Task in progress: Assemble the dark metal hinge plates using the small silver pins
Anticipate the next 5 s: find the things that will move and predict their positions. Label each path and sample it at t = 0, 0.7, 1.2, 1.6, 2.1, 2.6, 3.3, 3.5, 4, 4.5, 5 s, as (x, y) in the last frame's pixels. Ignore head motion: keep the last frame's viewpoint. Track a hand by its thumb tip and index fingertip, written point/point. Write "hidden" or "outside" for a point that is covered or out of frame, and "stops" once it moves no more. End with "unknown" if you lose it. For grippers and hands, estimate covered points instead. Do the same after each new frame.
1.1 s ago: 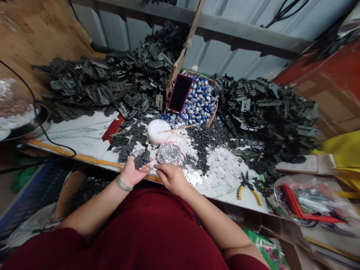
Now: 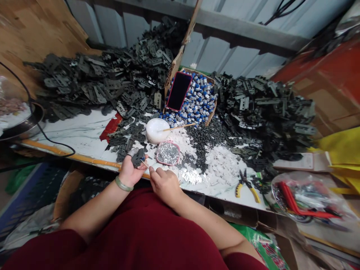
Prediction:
dark hinge assembly: (138, 158) (138, 158) (138, 158) (138, 158) (138, 158) (138, 158) (140, 159) (141, 159) (144, 164) (149, 171) (150, 162)
thin metal pick tool: (146, 164) (145, 164) (147, 165) (146, 165) (147, 165) (147, 166) (148, 166) (148, 167) (160, 164) (169, 166) (178, 167)
left hand: (138, 154)/(140, 154) (139, 154)/(141, 153) (140, 153)/(141, 154) (139, 152)/(141, 153) (139, 152)/(142, 153) (139, 152)/(142, 154) (142, 152)/(143, 155) (143, 154)/(143, 155) (147, 159)/(148, 159) (154, 166)/(156, 165) (153, 158)/(156, 158)
right hand: (151, 176)/(149, 168) (152, 175)/(149, 167) (154, 176)/(149, 167) (151, 175)/(150, 171) (151, 174)/(150, 173) (151, 174)/(150, 173) (152, 178)/(149, 170) (153, 177)/(149, 169) (160, 169)/(158, 165) (150, 177)/(149, 168) (176, 166)/(175, 160)

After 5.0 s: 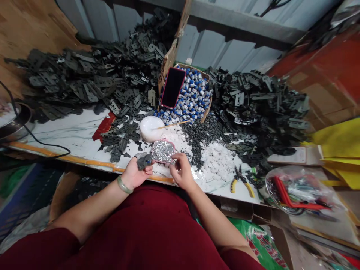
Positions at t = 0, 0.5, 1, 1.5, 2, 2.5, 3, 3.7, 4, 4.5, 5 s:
dark hinge assembly: (145, 161) (140, 162) (135, 162) (143, 159) (145, 163) (140, 162) (152, 167) (141, 158) (140, 159) (136, 160) hidden
yellow-handled pliers: (240, 179) (240, 179) (240, 179) (240, 179) (240, 179) (240, 179) (246, 186) (173, 171) (166, 170) (167, 172) (211, 179)
right hand: (171, 164)/(170, 158) (289, 220)/(285, 219) (296, 213)/(295, 213) (203, 167)/(205, 161) (143, 169)/(145, 159) (187, 165)/(189, 158) (236, 191)/(249, 188) (176, 179)/(176, 163) (171, 178)/(170, 160) (171, 174)/(169, 161) unknown

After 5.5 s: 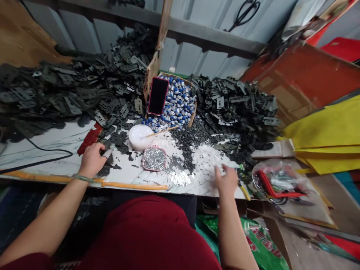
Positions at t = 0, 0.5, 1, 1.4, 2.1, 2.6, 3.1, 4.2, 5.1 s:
dark hinge base plate: (105, 150) (140, 166) (146, 166) (148, 168) (149, 169) (148, 171) (148, 176) (154, 178) (154, 179)
left hand: (107, 154)/(105, 151) (143, 165)/(141, 161) (151, 162)/(147, 160) (153, 166)/(149, 162) (153, 168)/(148, 164) (152, 170)/(148, 166) (153, 176)/(146, 172) (160, 177)/(156, 170) (161, 177)/(155, 172)
right hand: (212, 166)/(216, 165) (155, 158)/(156, 160) (155, 154)/(155, 156) (153, 158)/(155, 161) (154, 157)/(154, 161) (153, 162)/(153, 164) (150, 168)/(151, 171) (161, 169)/(161, 171) (183, 158)/(181, 160)

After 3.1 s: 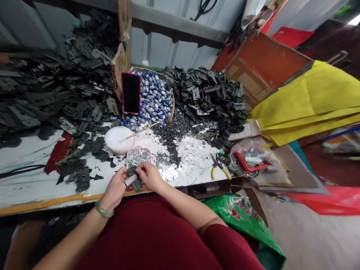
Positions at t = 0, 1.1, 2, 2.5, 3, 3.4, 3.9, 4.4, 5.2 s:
dark hinge base plate: (134, 179) (141, 180) (140, 181) (142, 181) (141, 185) (141, 186) (144, 182) (142, 179) (136, 185)
left hand: (139, 178)/(131, 175) (147, 178)/(142, 171) (147, 177)/(141, 173) (147, 181)/(142, 174) (148, 185)/(142, 176) (149, 185)/(144, 177) (152, 181)/(148, 174) (147, 177)/(146, 171) (143, 177)/(139, 172)
right hand: (136, 170)/(137, 172) (147, 168)/(148, 171) (168, 153)/(168, 155) (152, 162)/(153, 164) (143, 172)/(146, 174) (192, 159)/(191, 157) (178, 156)/(176, 155) (148, 170)/(146, 170) (161, 116)/(160, 115)

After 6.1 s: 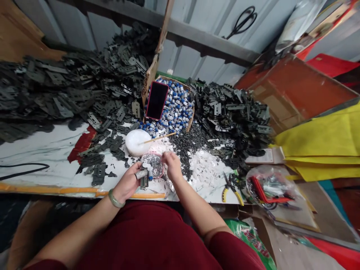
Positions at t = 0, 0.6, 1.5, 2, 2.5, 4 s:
dark hinge base plate: (144, 178) (128, 167) (141, 188) (147, 183) (148, 184) (150, 184)
dark hinge cover plate: hidden hidden (222, 155) (177, 169) (151, 182) (151, 184)
small blue and white component: (150, 177) (134, 166) (146, 190) (154, 183) hidden hidden
left hand: (149, 170)/(146, 167) (131, 162)/(130, 158) (145, 181)/(146, 171) (155, 176)/(153, 171) (155, 188)/(155, 176) (156, 187)/(154, 178)
right hand: (164, 150)/(161, 156) (171, 128)/(168, 133) (222, 153)/(218, 149) (182, 163)/(181, 157) (153, 177)/(157, 173) (156, 173)/(152, 171)

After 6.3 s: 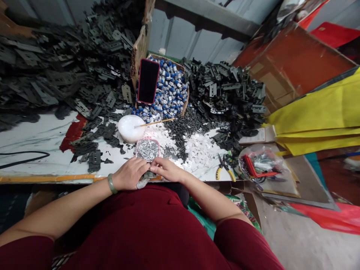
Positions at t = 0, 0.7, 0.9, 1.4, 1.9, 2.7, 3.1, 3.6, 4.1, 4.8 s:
dark hinge base plate: (147, 175) (144, 164) (141, 163) (133, 166) (94, 166) (20, 166) stops
dark hinge cover plate: (148, 175) (145, 163) (141, 163) (133, 165) (95, 165) (20, 165) stops
dark hinge base plate: hidden hidden hidden hidden hidden (74, 143) (128, 156) (143, 160) (144, 161) (145, 163)
left hand: (147, 177)/(150, 171) (144, 160)/(144, 158) (144, 154)/(144, 155) (139, 158)/(135, 158) (68, 161)/(68, 156) (73, 152)/(76, 149) (131, 150)/(127, 146) (148, 158)/(144, 153) (149, 160)/(144, 157) (148, 162)/(142, 158)
right hand: (149, 172)/(153, 171) (142, 164)/(145, 169) (145, 156)/(147, 163) (131, 176)/(132, 167) (146, 155)/(146, 154) (150, 145)/(150, 147) (150, 146)/(146, 147) (151, 150)/(147, 148) (152, 152)/(145, 151) (147, 156)/(145, 155)

